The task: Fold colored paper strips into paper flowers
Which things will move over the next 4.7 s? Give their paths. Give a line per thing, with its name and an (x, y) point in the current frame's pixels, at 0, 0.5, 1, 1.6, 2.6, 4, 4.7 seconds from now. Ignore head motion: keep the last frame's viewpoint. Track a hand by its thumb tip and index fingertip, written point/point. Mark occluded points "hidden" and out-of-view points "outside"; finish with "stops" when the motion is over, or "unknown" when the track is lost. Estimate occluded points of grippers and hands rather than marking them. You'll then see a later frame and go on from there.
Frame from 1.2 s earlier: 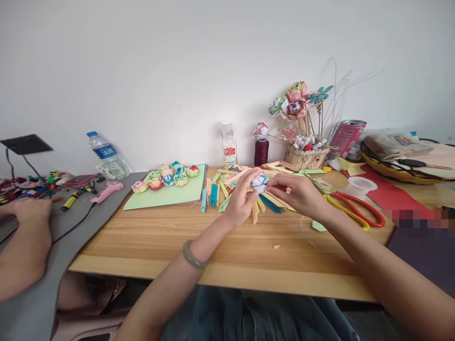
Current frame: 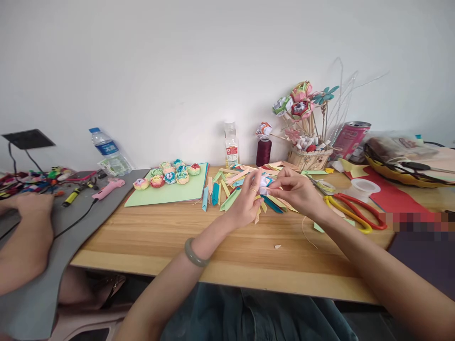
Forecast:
white, pink and blue paper flower: (264, 183) (261, 181) (264, 184) (263, 184) (262, 184) (258, 198) (256, 207)
left hand: (263, 198)/(264, 168) (262, 197)/(261, 167) (264, 202)/(263, 169) (266, 203)/(261, 169) (266, 204)/(259, 169) (249, 181)/(261, 201) (261, 187)/(269, 210)
right hand: (266, 189)/(266, 191) (265, 190)/(263, 193) (264, 190)/(267, 194) (262, 189)/(265, 193) (263, 191)/(265, 194) (264, 190)/(258, 190) (262, 195)/(269, 203)

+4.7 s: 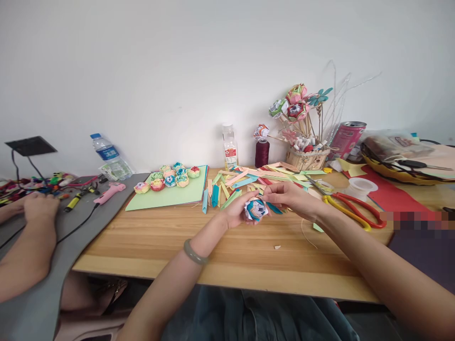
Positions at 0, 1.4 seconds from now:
white, pink and blue paper flower: (255, 208) (258, 184)
left hand: (259, 188)/(268, 210) (261, 194)/(258, 173)
right hand: (260, 196)/(267, 204) (270, 184)/(266, 184)

